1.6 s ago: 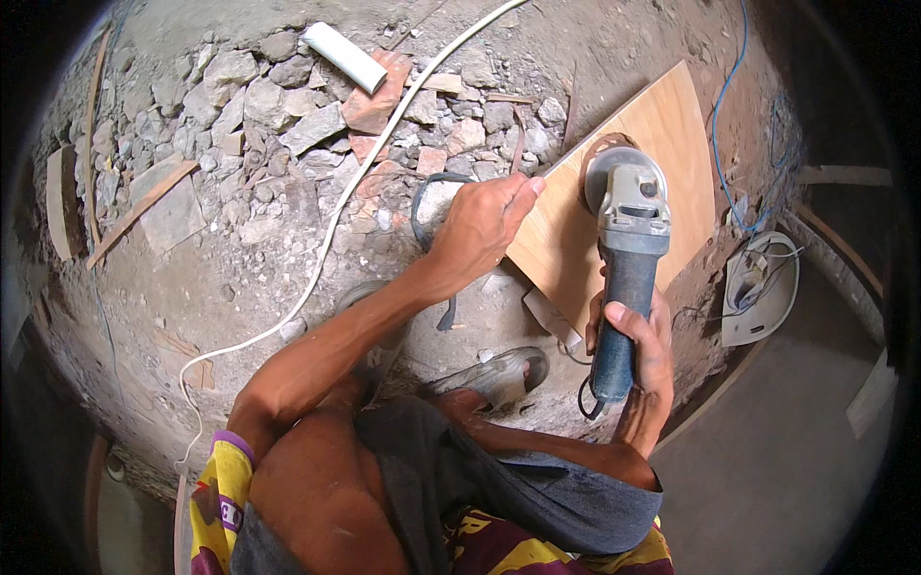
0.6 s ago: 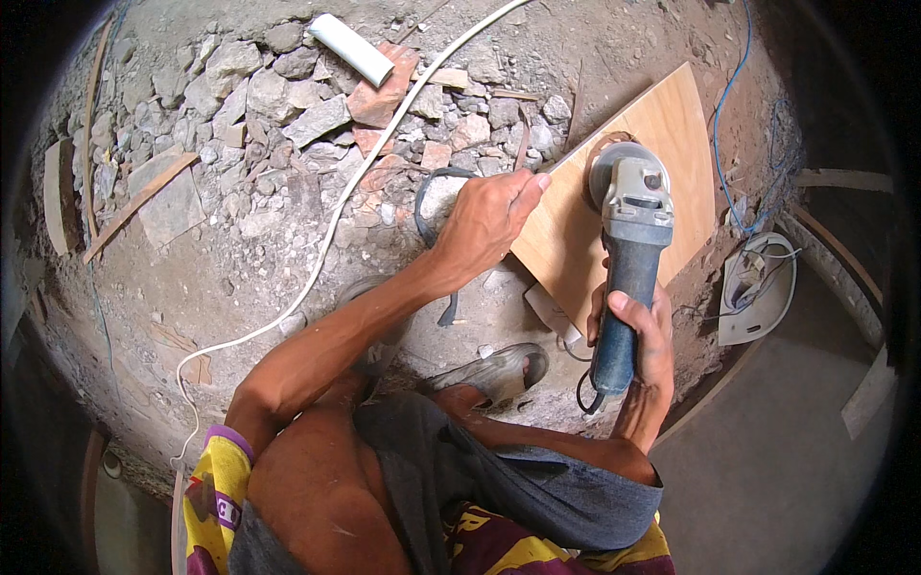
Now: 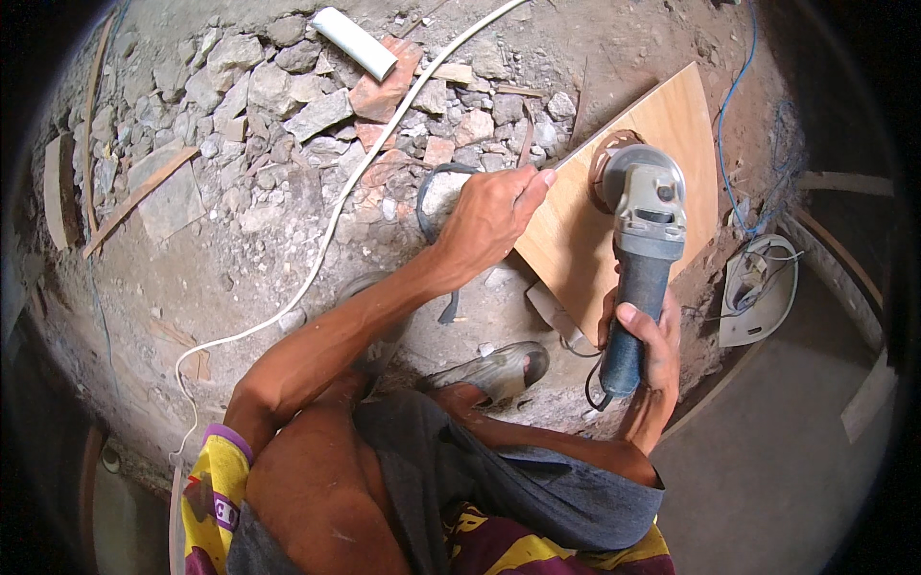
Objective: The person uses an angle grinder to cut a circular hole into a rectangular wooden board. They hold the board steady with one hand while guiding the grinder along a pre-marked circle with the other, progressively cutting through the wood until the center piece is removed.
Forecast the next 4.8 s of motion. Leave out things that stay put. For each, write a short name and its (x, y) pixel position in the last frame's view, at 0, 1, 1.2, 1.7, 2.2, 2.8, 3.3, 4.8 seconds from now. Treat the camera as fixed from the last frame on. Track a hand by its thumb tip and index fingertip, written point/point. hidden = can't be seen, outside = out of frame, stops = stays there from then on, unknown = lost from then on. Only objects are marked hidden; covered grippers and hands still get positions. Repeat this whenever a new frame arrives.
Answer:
angle grinder: (645, 254) (636, 255) (636, 253) (635, 251) (635, 245) (641, 247) (710, 306) (642, 270)
wood-grain board with round hole: (613, 206) (611, 207) (612, 206) (610, 205) (610, 201) (612, 200) (616, 208) (576, 235)
left hand: (548, 178)/(526, 196) (550, 174)/(525, 195) (550, 173)/(524, 194) (552, 174)/(526, 194) (552, 174)/(527, 193) (551, 175)/(530, 192) (517, 222)/(509, 205) (571, 104)/(542, 112)
right hand: (624, 305)/(622, 269) (616, 305)/(615, 271) (616, 303)/(616, 270) (616, 301)/(615, 268) (616, 295)/(614, 265) (623, 297)/(620, 266) (689, 352)/(672, 303) (625, 315)/(614, 279)

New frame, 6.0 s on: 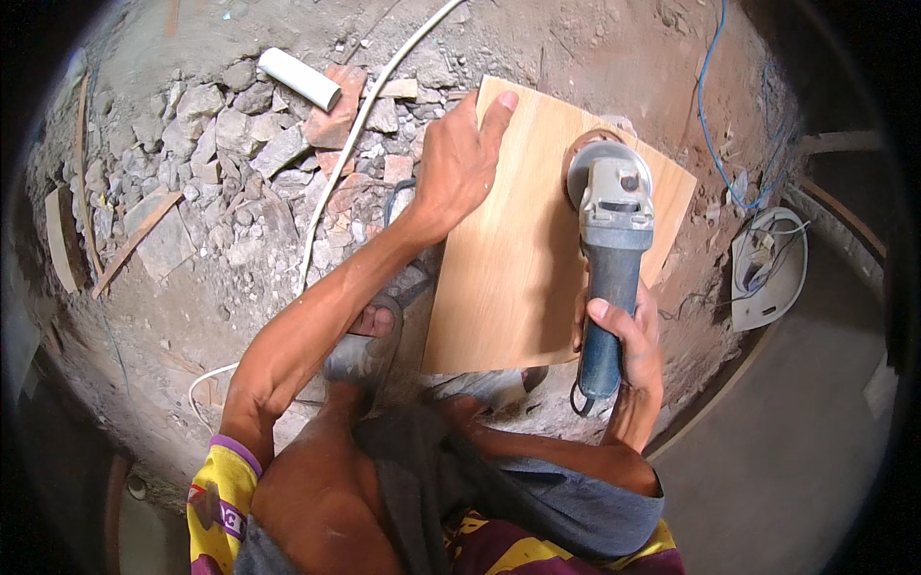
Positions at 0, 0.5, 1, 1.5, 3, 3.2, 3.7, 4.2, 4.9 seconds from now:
angle grinder: (614, 252) (617, 250) (616, 248) (621, 248) (722, 346) (715, 350) (685, 284) (672, 269) (669, 266)
wood-grain board with round hole: (544, 237) (546, 233) (545, 233) (544, 233) (589, 236) (588, 235) (575, 231) (569, 234) (566, 238)
left hand: (511, 97)/(491, 119) (518, 99)/(499, 119) (521, 99)/(504, 114) (521, 101)/(505, 115) (567, 183)/(538, 170) (567, 178)/(534, 165) (495, 218)/(455, 231) (504, 225)/(462, 230) (505, 227)/(467, 231)
right hand: (594, 302)/(590, 266) (597, 300)/(593, 266) (595, 298)/(593, 265) (600, 299)/(602, 264) (699, 383)/(683, 336) (695, 386)/(677, 340) (673, 327)/(660, 289) (663, 312)/(652, 280) (658, 310)/(652, 274)

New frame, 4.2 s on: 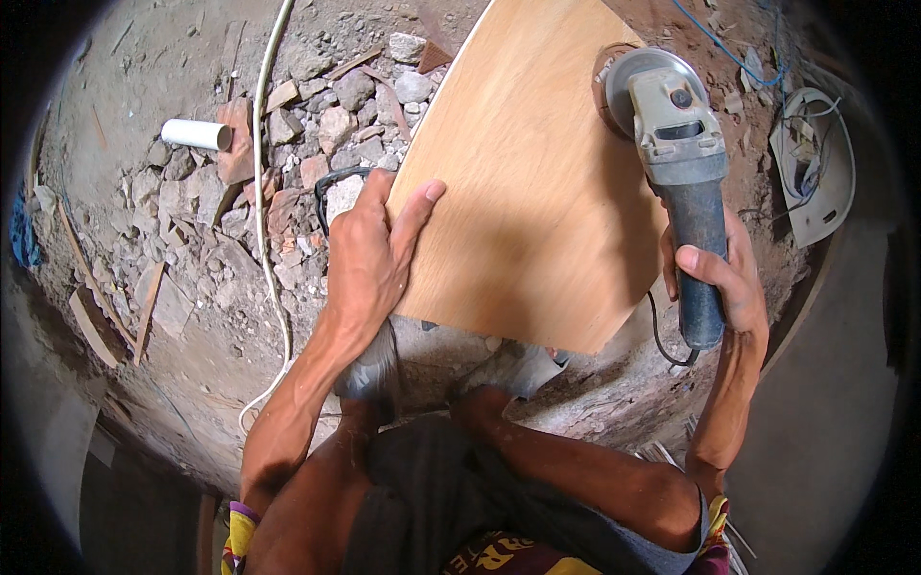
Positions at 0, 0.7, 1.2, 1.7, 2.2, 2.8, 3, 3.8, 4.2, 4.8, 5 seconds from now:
angle grinder: (686, 181) (683, 178) (679, 174) (676, 171) (761, 214) (707, 239) (686, 228) (675, 216) (673, 216) (673, 210) (669, 208)
wood-grain board with round hole: (532, 172) (531, 178) (535, 177) (545, 176) (541, 168) (493, 166) (484, 172) stops
left hand: (437, 188)/(400, 209) (440, 190)/(404, 209) (445, 188)/(410, 197) (449, 188)/(410, 196) (416, 179)/(392, 191) (386, 98)/(351, 121) (396, 91)/(351, 110) (407, 82)/(367, 102) (407, 82)/(376, 84) (411, 80)/(387, 83) (412, 79)/(387, 83)
right hand: (685, 247)/(669, 204) (680, 245)/(669, 195) (675, 237)/(668, 199) (672, 238)/(663, 193) (746, 278)/(722, 221) (694, 322)/(684, 253) (679, 306)/(669, 236) (667, 285)/(662, 228) (664, 285)/(661, 228) (665, 281)/(661, 225) (663, 277)/(661, 221)

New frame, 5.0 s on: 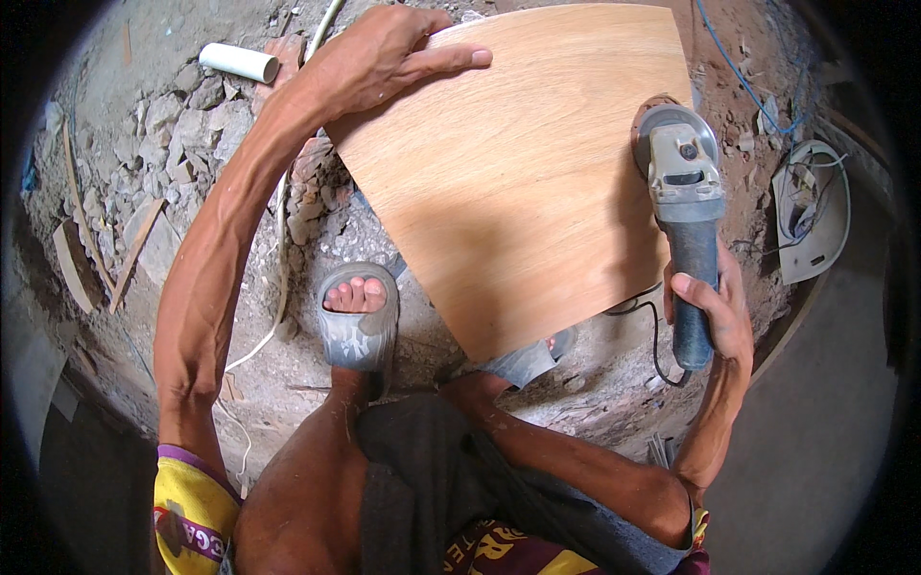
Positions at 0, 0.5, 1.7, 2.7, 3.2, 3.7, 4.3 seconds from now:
angle grinder: (688, 221) (753, 264) (677, 265) (675, 251) (675, 252) (713, 275) (683, 273)
wood-grain board with round hole: (521, 161) (530, 169) (499, 170) (490, 164) (491, 165) (503, 163) (506, 167)
left hand: (492, 55)/(457, 54) (341, 140)/(359, 150) outside/(381, 33) outside/(379, 25) outside/(385, 35) (361, 10)/(369, 42) (364, 77)/(349, 82)
right hand: (678, 280)/(676, 233) (733, 315)/(717, 266) (664, 329)/(661, 269) (663, 316)/(661, 269) (664, 313)/(662, 265) (694, 330)/(687, 285) (672, 337)/(674, 272)

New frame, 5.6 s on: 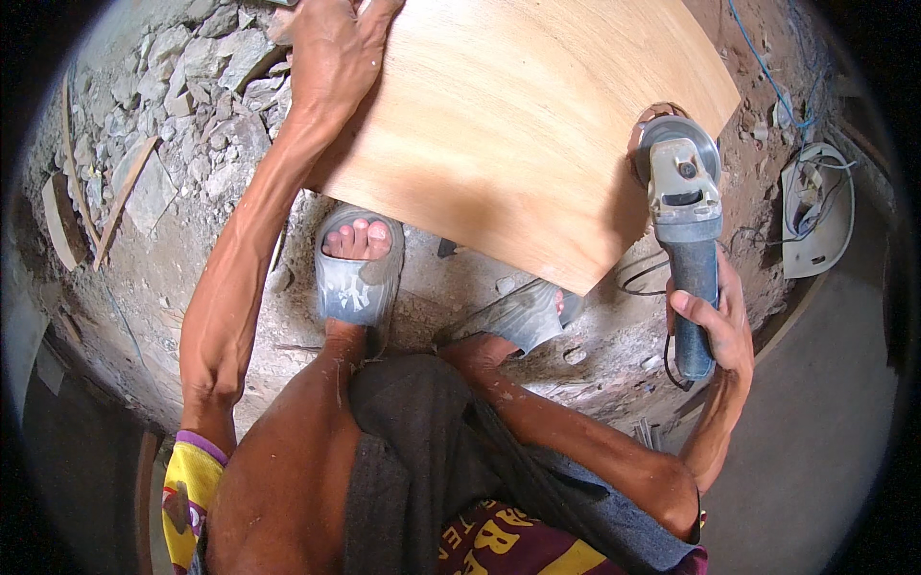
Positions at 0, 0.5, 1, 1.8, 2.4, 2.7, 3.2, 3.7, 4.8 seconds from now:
angle grinder: (688, 237) (687, 240) (746, 279) (682, 260) (680, 256) (680, 254) (678, 253) (688, 257) (725, 274)
left hand: outside outside/(396, 3) (331, 105)/(334, 116) (344, 10)/(333, 27) outside/(345, 21) outside/(348, 18) outside/(347, 18) outside/(348, 18) (347, 17)/(333, 31)
right hand: (673, 301)/(680, 242) (673, 301)/(682, 247) (724, 338)/(714, 289) (671, 326)/(669, 269) (669, 319)/(673, 257) (668, 317)/(671, 258) (667, 316)/(669, 257) (675, 319)/(679, 258) (705, 342)/(699, 284)

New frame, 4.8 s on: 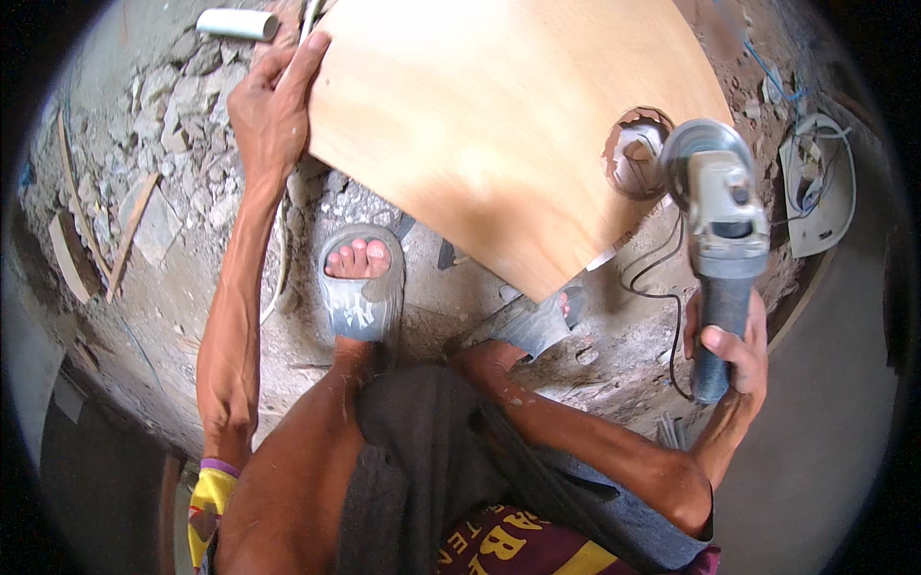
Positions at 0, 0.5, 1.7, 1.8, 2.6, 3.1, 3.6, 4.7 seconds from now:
angle grinder: (725, 260) (725, 279) (666, 216) (666, 215) (663, 208) stops
wood-grain board with round hole: (515, 103) (516, 97) (488, 105) (487, 105) (490, 106) (488, 108) (494, 106) (501, 106)
left hand: (320, 47)/(311, 60) (317, 143)/(327, 170) (357, 128)/(337, 119) (357, 128)/(335, 119) (357, 127)/(341, 123) (360, 127)/(339, 123) (361, 123)/(344, 119) (368, 122)/(348, 121)
right hand: (709, 333)/(701, 272) (714, 343)/(678, 274) (663, 270)/(620, 223) (664, 267)/(620, 222) (668, 261)/(619, 220) stops

